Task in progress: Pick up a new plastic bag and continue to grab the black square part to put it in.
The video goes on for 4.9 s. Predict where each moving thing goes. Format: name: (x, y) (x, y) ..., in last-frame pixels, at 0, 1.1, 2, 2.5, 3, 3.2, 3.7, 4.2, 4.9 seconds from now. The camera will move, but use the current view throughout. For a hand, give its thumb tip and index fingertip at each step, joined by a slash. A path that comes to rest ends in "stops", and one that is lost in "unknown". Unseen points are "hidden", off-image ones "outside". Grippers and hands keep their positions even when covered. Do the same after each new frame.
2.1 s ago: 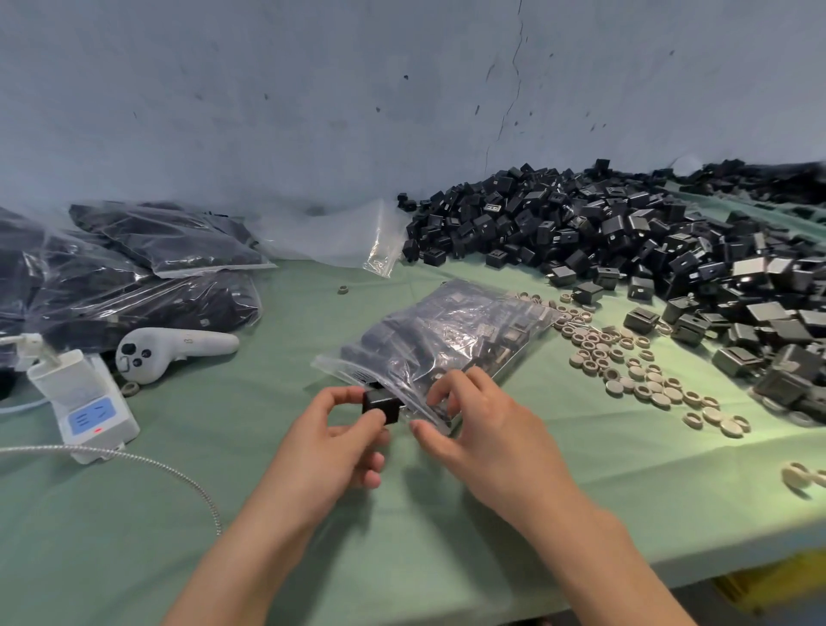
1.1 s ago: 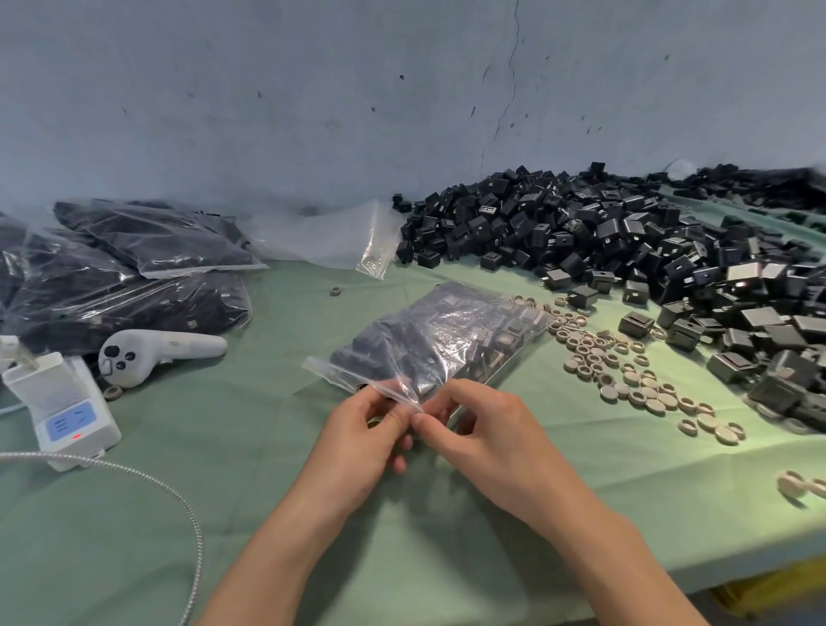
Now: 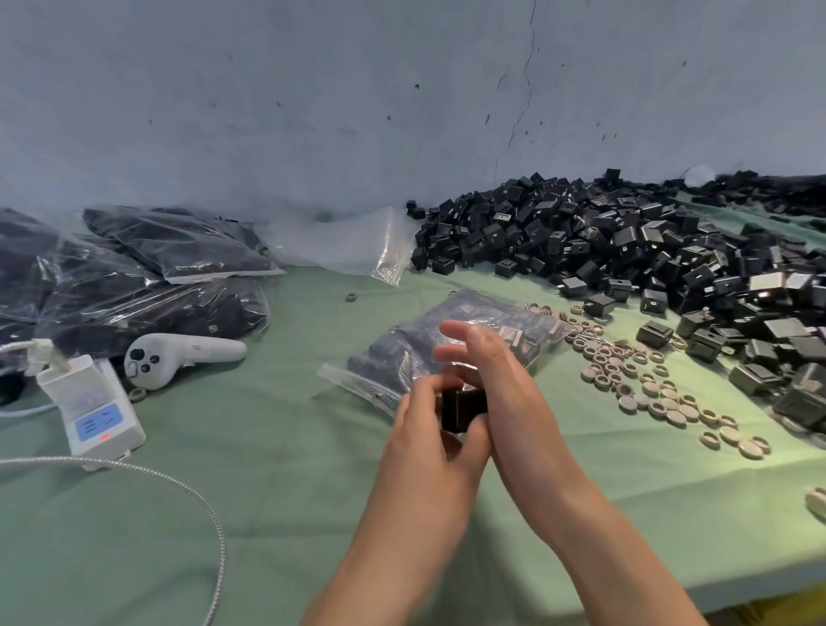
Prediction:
black square plastic part: (462, 409) (411, 416) (396, 415) (400, 434) (414, 432) (420, 431) (427, 433) hidden hidden
left hand: (492, 413)/(482, 390) (427, 425)/(406, 400) (424, 416)/(415, 403) (427, 428)/(429, 429) (431, 426)/(446, 433) (409, 428)/(438, 425) (414, 428)/(442, 429) (430, 417)/(440, 390) (452, 399)/(446, 384)
right hand: (470, 327)/(434, 331) (438, 431)/(451, 446) (436, 441)/(453, 450) (430, 441)/(448, 448) (435, 444)/(449, 448) stops

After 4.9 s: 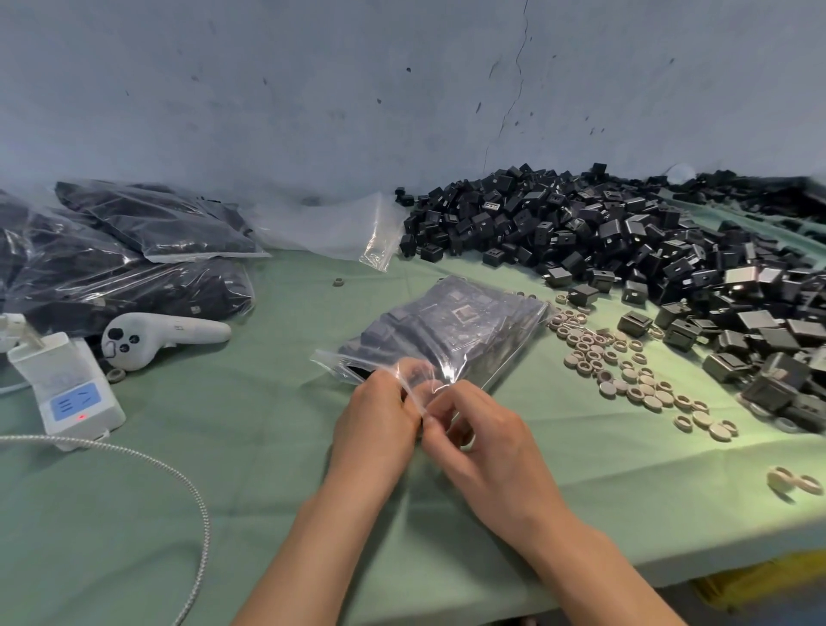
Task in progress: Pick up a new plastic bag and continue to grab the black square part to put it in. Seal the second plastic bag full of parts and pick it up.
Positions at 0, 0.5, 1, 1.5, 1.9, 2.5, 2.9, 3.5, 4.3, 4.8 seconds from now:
clear zip bag of black parts: (440, 338) (440, 337) (439, 336) (440, 338) (445, 345) (440, 353) (401, 343) (381, 354) stops
left hand: (440, 382)/(434, 368) (425, 373)/(428, 396) (447, 386)/(446, 362) (430, 388)/(429, 396) (359, 345)/(373, 362) (321, 358)/(327, 374) (309, 403)/(316, 421) (317, 430)/(310, 445) (326, 435)/(338, 461) (325, 433)/(328, 460)
right hand: (425, 423)/(435, 428) (429, 425)/(439, 431) (431, 423)/(446, 433) (430, 425)/(442, 433) (424, 455)/(428, 446) (488, 386)/(498, 378) (459, 363)/(447, 357) (340, 413)/(331, 443) (351, 432)/(339, 450) (365, 439)/(352, 443)

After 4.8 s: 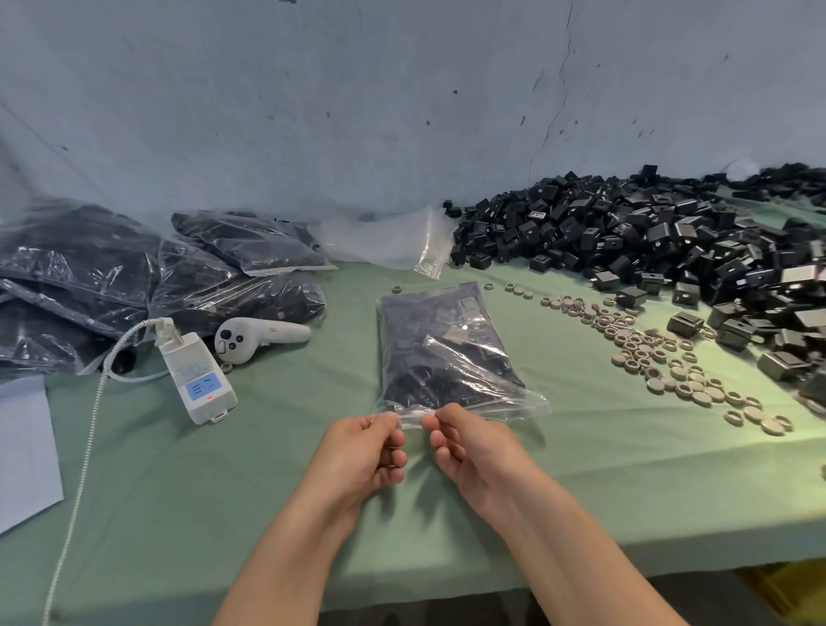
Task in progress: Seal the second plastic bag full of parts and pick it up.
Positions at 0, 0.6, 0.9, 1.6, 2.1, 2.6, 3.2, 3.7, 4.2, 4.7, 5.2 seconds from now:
left hand: (398, 414)/(404, 435) (403, 408)/(412, 424) (415, 407)/(428, 418) (417, 406)/(436, 421) (421, 416)/(437, 423) (422, 405)/(429, 428) (402, 406)/(404, 418) (354, 402)/(379, 424) (432, 416)/(450, 428) (427, 411)/(447, 426) (421, 410)/(441, 424)
right hand: (432, 421)/(421, 423) (427, 414)/(423, 415) (426, 419)/(414, 421) (430, 404)/(418, 420) (427, 410)/(415, 422) (420, 410)/(412, 430) (427, 409)/(427, 418) (452, 406)/(458, 412) (472, 415)/(485, 416) (501, 403)/(514, 404) (538, 394)/(553, 396)

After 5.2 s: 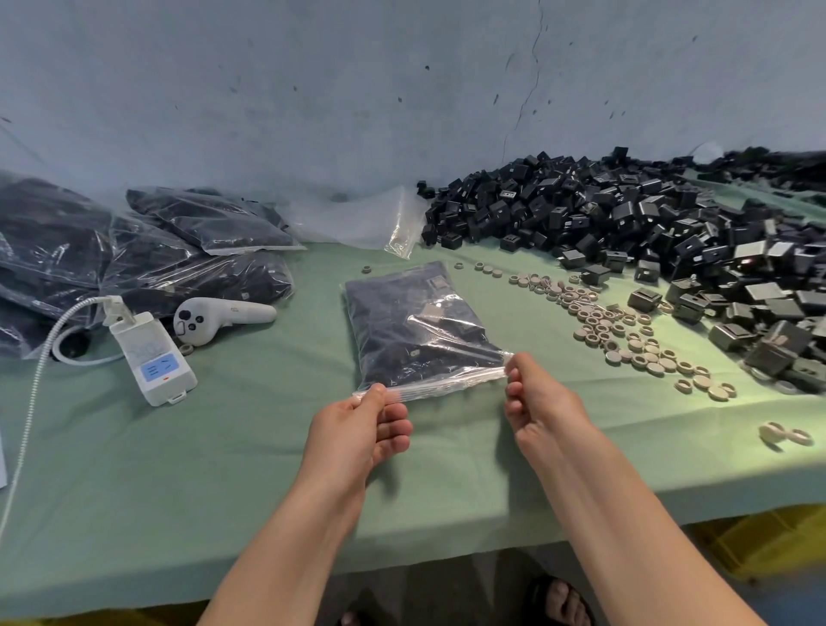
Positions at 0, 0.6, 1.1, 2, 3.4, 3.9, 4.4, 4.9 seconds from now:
clear zip bag of black parts: (418, 332) (421, 333) (404, 335) (432, 342) (319, 262) (318, 271) (65, 116) (71, 95)
left hand: (382, 385)/(403, 398) (381, 387)/(403, 400) (422, 378)/(439, 409) (282, 390)/(289, 395) (336, 298)/(362, 309) (346, 321)/(354, 311) (103, 134)/(63, 139) (333, 362)/(336, 328)
right hand: (500, 368)/(513, 368) (524, 367)/(526, 376) (484, 379)/(482, 399) (545, 365)/(542, 386) (407, 289)/(398, 272) (404, 292)/(378, 287) (258, 194)/(254, 205) (546, 317)/(530, 315)

